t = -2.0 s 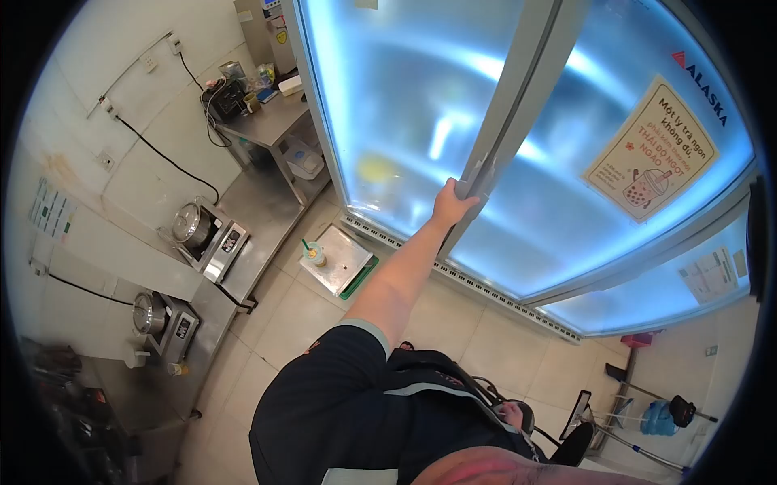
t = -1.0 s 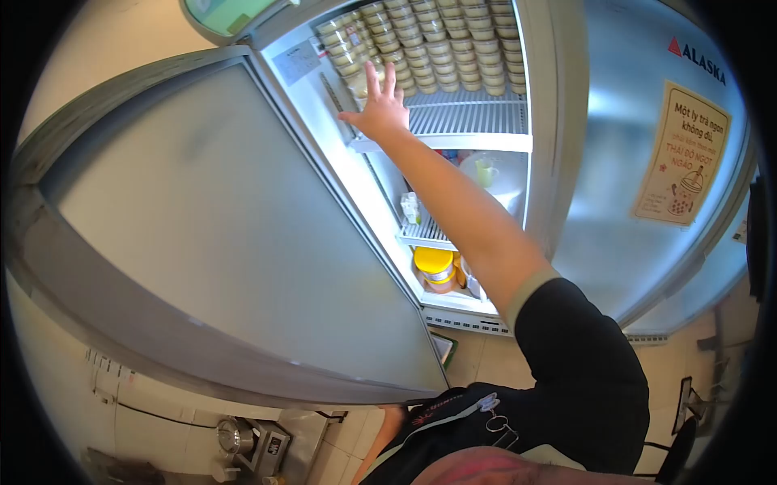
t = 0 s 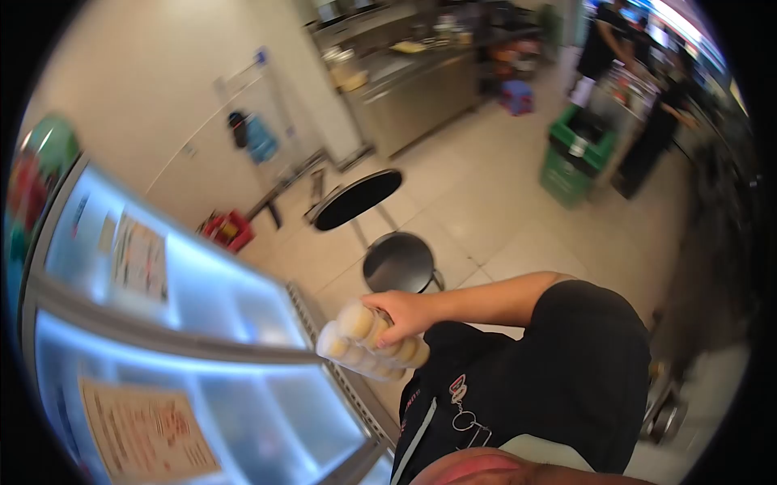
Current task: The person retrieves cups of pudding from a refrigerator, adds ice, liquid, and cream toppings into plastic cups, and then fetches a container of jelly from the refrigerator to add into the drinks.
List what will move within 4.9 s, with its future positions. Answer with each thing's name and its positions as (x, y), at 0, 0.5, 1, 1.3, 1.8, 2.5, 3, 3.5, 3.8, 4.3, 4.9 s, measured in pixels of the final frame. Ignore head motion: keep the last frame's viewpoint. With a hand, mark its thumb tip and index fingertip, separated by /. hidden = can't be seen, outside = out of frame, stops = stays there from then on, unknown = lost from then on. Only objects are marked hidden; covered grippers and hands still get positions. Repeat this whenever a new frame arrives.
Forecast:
stack of pudding cups: (371, 343) (510, 286) (587, 175) (569, 130) (546, 74) (540, 37) (528, 25) (549, 25) (566, 29) (575, 33) (567, 31)
left hand: (343, 441)/(332, 437) (508, 271)/(492, 236) (585, 168)/(576, 150) (560, 116)/(560, 106) (537, 63)/(544, 62) (538, 31)/(537, 31) (523, 19)/(529, 21) (552, 20)/(551, 22) (566, 24)/(567, 25) (575, 30)/(573, 29) (564, 28)/(565, 28)
right hand: (380, 348)/(356, 325) (511, 277)/(518, 260) (589, 162)/(580, 149) (571, 124)/(561, 116) (549, 72)/(545, 69) (543, 36)/(538, 34) (533, 24)/(532, 25) (554, 26)/(552, 24) (572, 29)/(570, 29) (582, 36)/(581, 33) (574, 31)/(573, 28)

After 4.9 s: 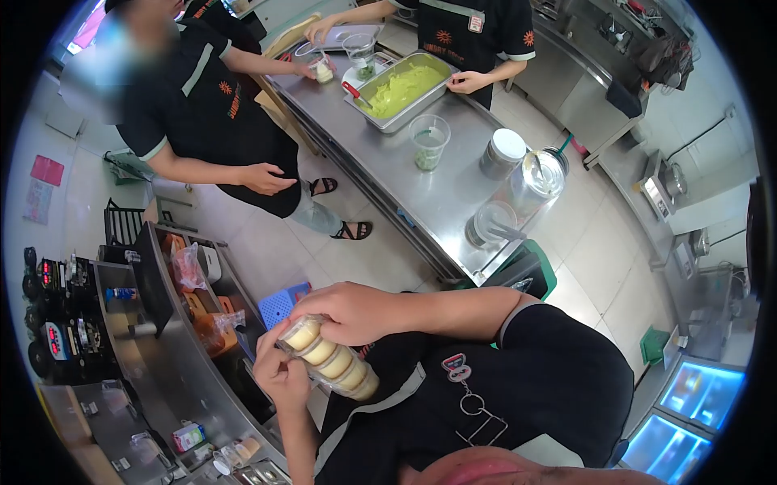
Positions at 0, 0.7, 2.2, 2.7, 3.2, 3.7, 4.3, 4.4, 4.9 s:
stack of pudding cups: (329, 358) (317, 374) (317, 385) (274, 433) (203, 428) stops
single pudding cup: hidden hidden (324, 374) (269, 332) (238, 370) (246, 393) (233, 419) stops
left hand: (297, 355)/(293, 348) (281, 342)/(295, 328) (293, 364)/(293, 340) (238, 426)/(234, 414) (187, 422)/(181, 420) (192, 422)/(187, 426) (222, 414)/(216, 415) (220, 416)/(214, 417) (218, 432)/(212, 432)
right hand: (325, 323)/(297, 319) (307, 357)/(297, 353) (348, 383)/(313, 352) (273, 327)/(253, 322) (240, 367)/(238, 357) (244, 395)/(246, 385) (232, 422)/(236, 418) (226, 420)/(232, 418) (255, 411)/(257, 405)

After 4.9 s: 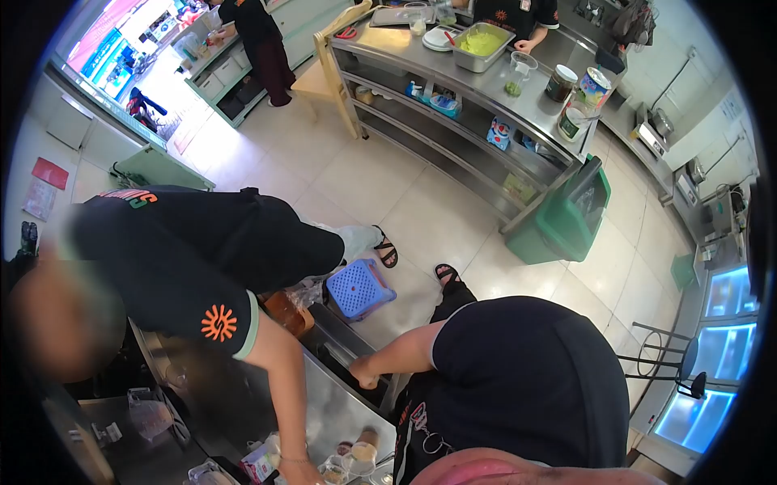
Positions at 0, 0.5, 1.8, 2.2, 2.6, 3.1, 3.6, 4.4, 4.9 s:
single pudding cup: (351, 398) (348, 397) (354, 414) (363, 413) (368, 420) (362, 421) (382, 466) (346, 476) (354, 472)
left hand: (319, 437)/(308, 442) (378, 454)/(374, 454) (439, 460)/(441, 449) (445, 462)/(445, 451) (451, 464)/(450, 454) (463, 458)/(459, 454) (383, 462)/(371, 467) (352, 477)/(339, 475) (362, 473)/(343, 475)
right hand: (374, 388)/(375, 378) (344, 399)/(351, 397) (354, 419)/(366, 405) (362, 418)/(371, 399) (359, 429)/(371, 421) (361, 428)/(368, 417) (400, 463)/(374, 460) (360, 474)/(338, 477) (366, 463)/(343, 470)

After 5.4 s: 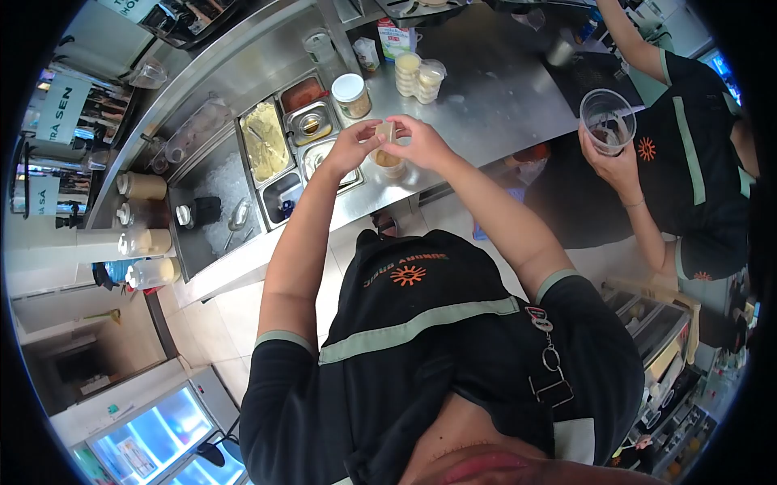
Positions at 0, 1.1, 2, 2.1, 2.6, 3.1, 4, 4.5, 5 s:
single pudding cup: (385, 131) (534, 340) hidden hidden hidden hidden hidden hidden hidden
plastic cup of milk tea: (388, 161) (499, 222) (538, 431) (520, 464) (326, 441) (202, 312) (181, 242) (146, 271) (128, 289)
left hand: (386, 141)/(381, 122) (496, 259)/(571, 216) outside/(598, 435) outside/(567, 478) outside/(325, 452) (188, 354)/(171, 292) (164, 260)/(148, 222) (126, 288)/(116, 254) (112, 299)/(106, 281)
right hand: (387, 150)/(390, 122) (544, 356)/(539, 329) (455, 437)/(452, 438) (458, 435)/(454, 439) (449, 430)/(449, 430) (456, 340)/(456, 345) (357, 171)/(361, 172) (303, 169)/(304, 161) (298, 48)/(310, 38)

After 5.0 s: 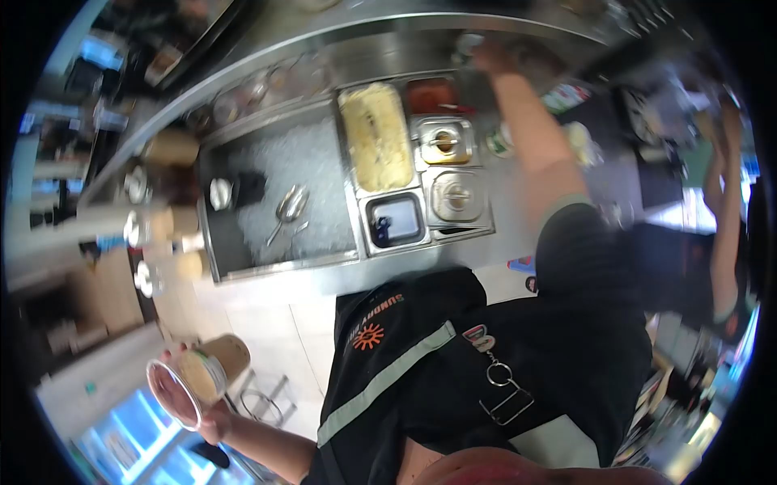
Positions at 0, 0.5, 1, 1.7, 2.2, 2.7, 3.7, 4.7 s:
plastic cup of milk tea: (202, 375) (217, 376) (189, 355) (215, 390) (219, 388) (219, 387) (298, 301) (326, 366)
metal tongs: hidden hidden (412, 231) (392, 216) (393, 214) (394, 216) (408, 176) (466, 227)
dark blue jelly cube: hidden hidden hidden hidden hidden (385, 219) (327, 206) hidden
left hand: (202, 422)/(151, 361) (211, 419)/(164, 368) (185, 398)/(148, 333) (214, 430)/(169, 374) (221, 427)/(174, 371) (220, 422)/(177, 364) (266, 335)/(268, 213) (289, 411)/(278, 275)
right hand: (467, 47)/(478, 40) (479, 31)/(486, 21) (438, 228)/(428, 217) (412, 224)/(404, 219) (408, 223)/(407, 220) (409, 221)/(406, 216) (497, 196)/(456, 159) (492, 234)/(481, 217)

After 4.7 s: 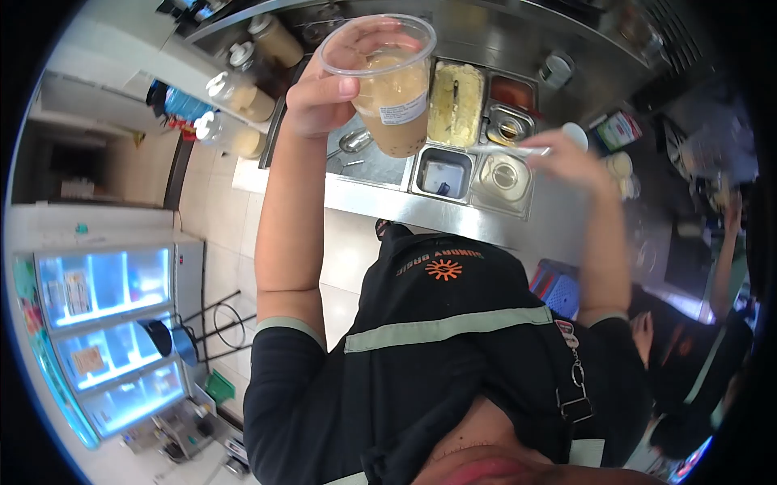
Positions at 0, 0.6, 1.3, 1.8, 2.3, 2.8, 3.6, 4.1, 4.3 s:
plastic cup of milk tea: (388, 87) (211, 192) (171, 174) (211, 148) (289, 110) (310, 99) (278, 98) (371, 178) (459, 233)
metal ice scoop: (354, 142) (354, 142) (368, 124) (367, 104) (324, 90) (343, 88) (377, 139) hidden hidden
left hand: (346, 87)/(399, 22) (193, 219)/(186, 170) (164, 185)/(157, 169) (211, 161)/(199, 142) (294, 122)/(288, 97) (310, 113)/(306, 86) (283, 112)/(278, 83) (363, 205)/(378, 145) (447, 260)/(472, 199)
right hand: (527, 161)/(522, 150) (399, 183)/(400, 178) (374, 130)/(366, 136) (374, 122)/(377, 134) (346, 95)/(365, 104) (372, 87)/(392, 91) (381, 158)/(390, 162) (439, 307)/(442, 305) (468, 362)/(468, 360)

